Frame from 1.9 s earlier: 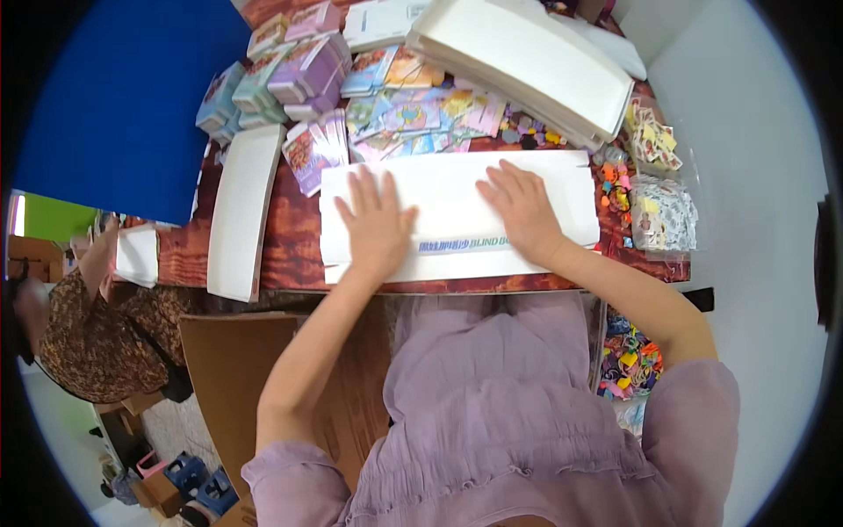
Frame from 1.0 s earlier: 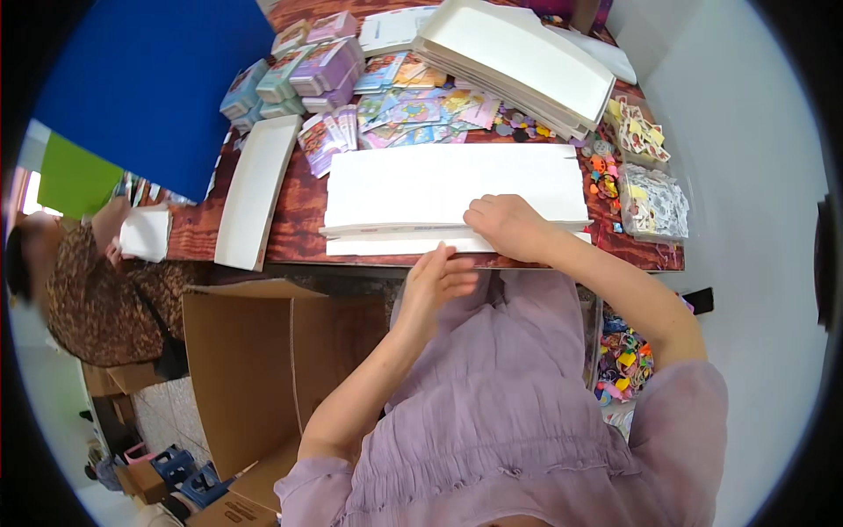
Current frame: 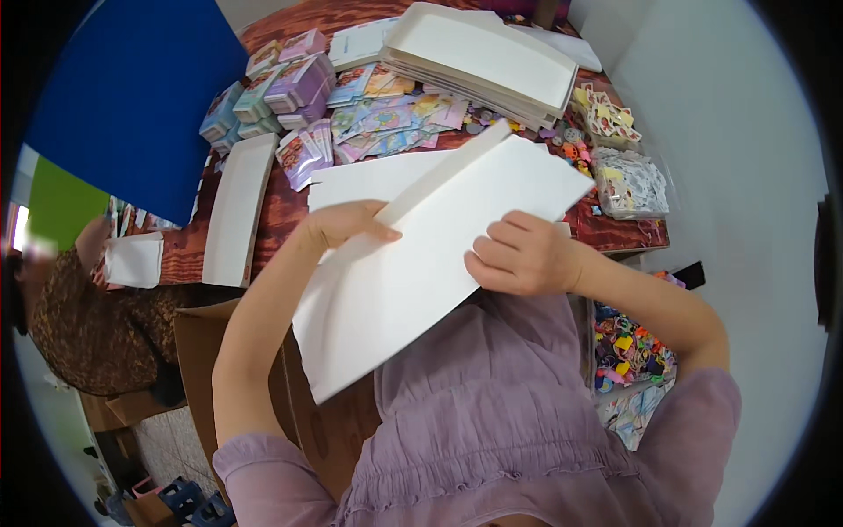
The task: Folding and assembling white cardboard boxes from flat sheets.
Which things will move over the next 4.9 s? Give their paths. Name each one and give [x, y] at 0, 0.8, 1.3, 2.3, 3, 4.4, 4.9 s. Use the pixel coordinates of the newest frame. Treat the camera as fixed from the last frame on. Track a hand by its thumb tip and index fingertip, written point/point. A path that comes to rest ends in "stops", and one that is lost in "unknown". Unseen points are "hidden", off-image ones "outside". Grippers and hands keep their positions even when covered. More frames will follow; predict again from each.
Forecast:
white cardboard tray blank: [432, 257] [437, 212] [438, 210] [441, 204] [442, 209] [403, 230] [445, 225]
bunch of creased white cardboard sheets: [432, 257] [437, 212] [438, 210] [441, 204] [442, 209] [403, 230] [445, 225]
left hand: [400, 239]/[408, 228] [414, 268]/[421, 252] [423, 241]/[422, 239] [431, 223]/[438, 200] [437, 225]/[435, 188] [342, 253]/[340, 228] [416, 293]/[398, 257]
right hand: [492, 270]/[483, 261] [498, 256]/[489, 241] [484, 224]/[475, 213] [477, 216]/[462, 196] [484, 219]/[471, 201] [462, 234]/[459, 228] [510, 258]/[497, 240]

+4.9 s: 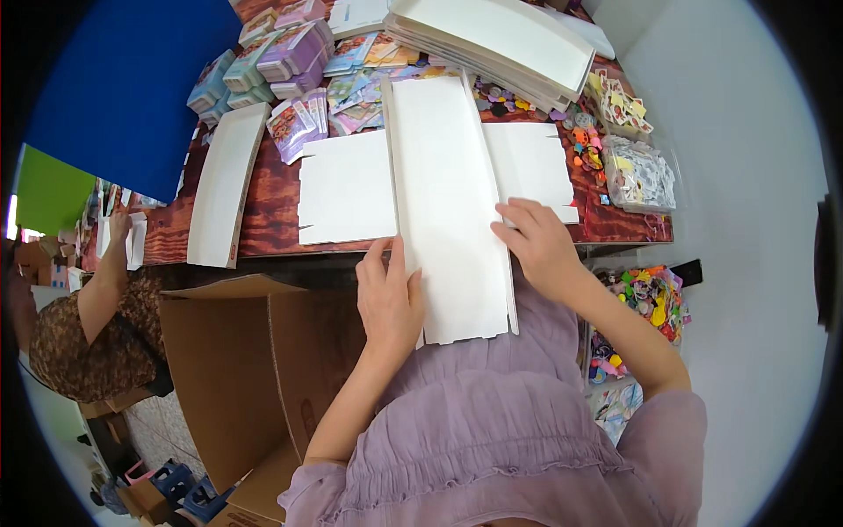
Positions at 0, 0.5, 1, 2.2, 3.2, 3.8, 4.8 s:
white cardboard tray blank: [447, 204] [452, 210] [455, 206] [449, 188] [436, 170] [442, 184] [422, 171]
left hand: [413, 275]/[395, 237] [415, 306]/[423, 285] [418, 309]/[411, 287] [432, 285]/[435, 281] [436, 284]/[434, 275] [439, 306]/[446, 301] [396, 263]/[416, 257]
right hand: [514, 243]/[501, 223] [533, 308]/[524, 296] [532, 308]/[522, 299] [513, 310]/[500, 277] [487, 275]/[484, 257] [477, 303]/[468, 299] [454, 306]/[433, 301]

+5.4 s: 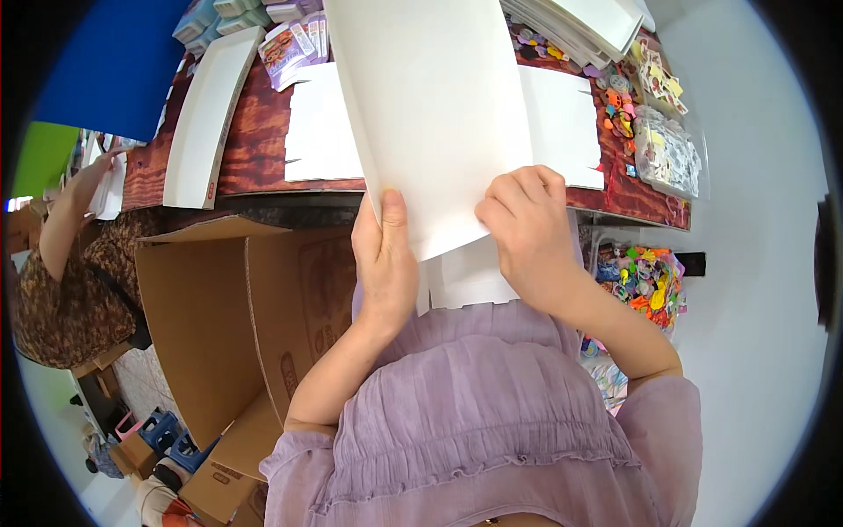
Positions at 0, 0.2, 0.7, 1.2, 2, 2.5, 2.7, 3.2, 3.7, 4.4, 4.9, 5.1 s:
white cardboard tray blank: [435, 95] [448, 93] [463, 96] [483, 129] [472, 176] [476, 187] stops
left hand: [389, 185]/[405, 175] [390, 184]/[410, 178] [413, 183]/[428, 188] [434, 233]/[416, 193] [398, 69]/[399, 52] [418, 71]/[427, 72] [416, 73]/[425, 74] [425, 69]/[437, 56] [410, 69]/[408, 38] [424, 70]/[423, 70] [426, 69]/[418, 65] [429, 72]/[417, 73]
right hand: [497, 221]/[490, 217] [496, 225]/[489, 227] [503, 225]/[491, 227] [533, 106]/[535, 73] [495, 60]/[490, 54] [487, 56]/[485, 56] [490, 73]/[483, 68] [483, 74]/[474, 70] stops

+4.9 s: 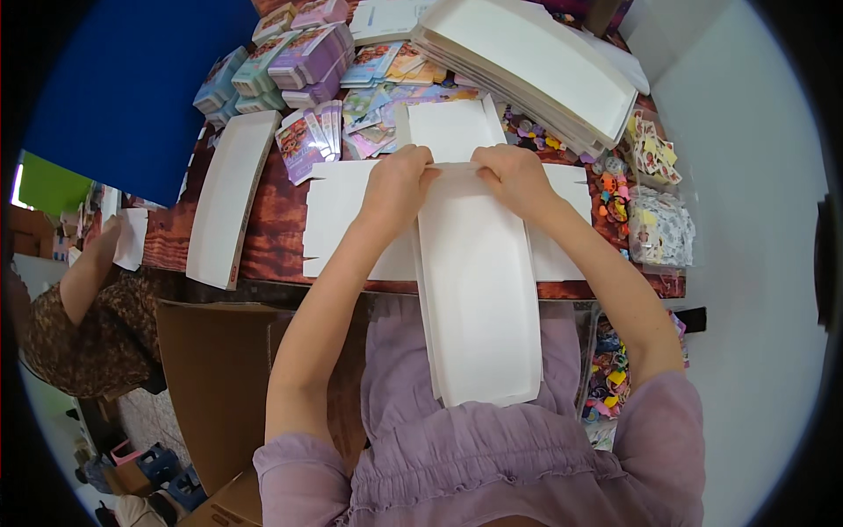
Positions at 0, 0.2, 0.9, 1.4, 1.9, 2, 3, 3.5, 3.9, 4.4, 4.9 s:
white cardboard tray blank: [478, 282] [477, 281] [479, 289] [476, 289] [477, 289] [478, 288] [481, 286] [484, 286] [480, 262] [575, 205] [542, 55]
left hand: [432, 169]/[424, 165] [435, 172]/[424, 172] [441, 186]/[446, 162] [442, 185]/[433, 176] [430, 180]/[436, 173] [432, 181]/[438, 175] [434, 172]/[439, 166] [431, 173]/[437, 169] [410, 146]/[411, 140] [371, 123]/[390, 123] [406, 167]/[407, 156]
right hand: [482, 170]/[478, 165] [485, 166]/[481, 166] [482, 182]/[473, 154] [478, 173]/[478, 167] [487, 171]/[476, 170] [488, 174]/[477, 172] [483, 169]/[476, 167] [479, 170]/[477, 168] [493, 206]/[511, 147] [573, 206]/[554, 178] [575, 27]/[558, 8]

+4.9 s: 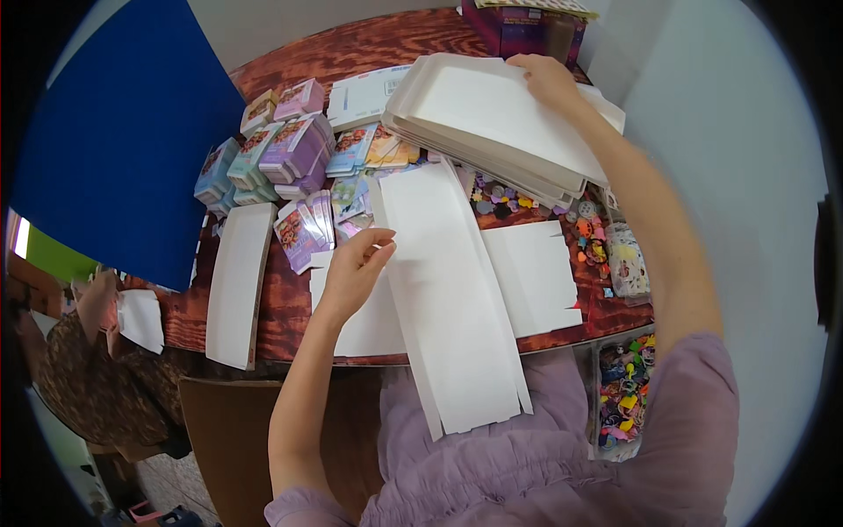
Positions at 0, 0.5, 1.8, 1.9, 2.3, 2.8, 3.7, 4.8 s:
white cardboard tray blank: [501, 116] [486, 116] [501, 178] stops
white cardboard tray blank: [449, 292] [449, 292] [441, 298] [441, 301] [422, 299] [429, 311] [432, 293] [423, 285]
bunch of creased white cardboard sheets: hidden hidden [439, 318] [441, 325] [430, 334] [442, 440] stops
left hand: [391, 248]/[391, 237] [374, 131]/[359, 110] [450, 387]/[402, 351] [453, 393]/[405, 357] [403, 379]/[379, 348] [395, 386]/[393, 384] [412, 391]/[418, 385] [432, 407]/[433, 392]
right hand: [529, 76]/[511, 61] [530, 107]/[531, 82] [486, 360]/[507, 313] [480, 363]/[501, 316] [474, 337]/[470, 312] [489, 336]/[491, 327] [505, 367]/[501, 362] [491, 381]/[484, 370]

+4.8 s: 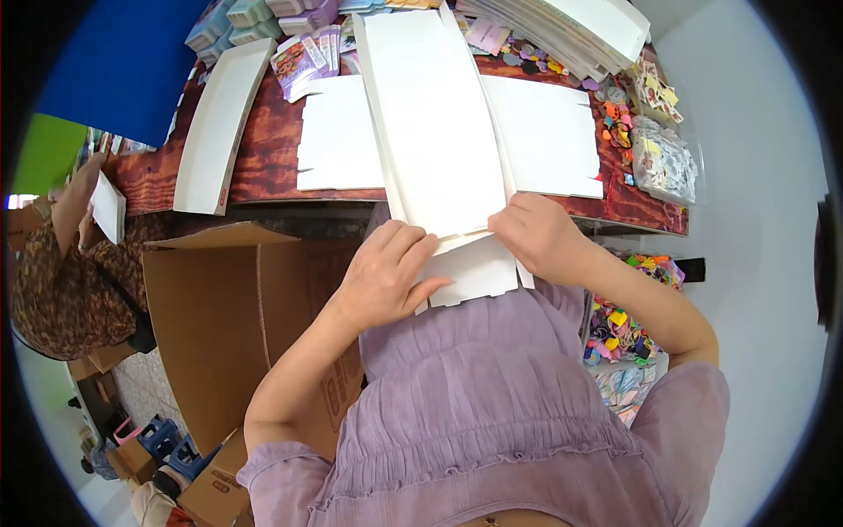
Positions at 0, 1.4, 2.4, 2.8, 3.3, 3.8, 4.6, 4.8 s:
white cardboard tray blank: [433, 129] [419, 125] [401, 127] [406, 114] [421, 106] [427, 105] [440, 166] [443, 161]
left hand: [432, 261]/[436, 241] [418, 251]/[428, 246] [415, 228]/[424, 219] [410, 231]/[410, 209] [411, 215]/[414, 206] [413, 215]/[415, 206] [436, 289]/[431, 267] [388, 199]/[373, 195]
right hand: [501, 242]/[496, 227] [474, 228]/[464, 233] [446, 255]/[437, 251] [481, 230]/[475, 221] [489, 218]/[480, 215] [490, 219]/[483, 219] [483, 113]/[488, 78] [478, 72]/[484, 55]

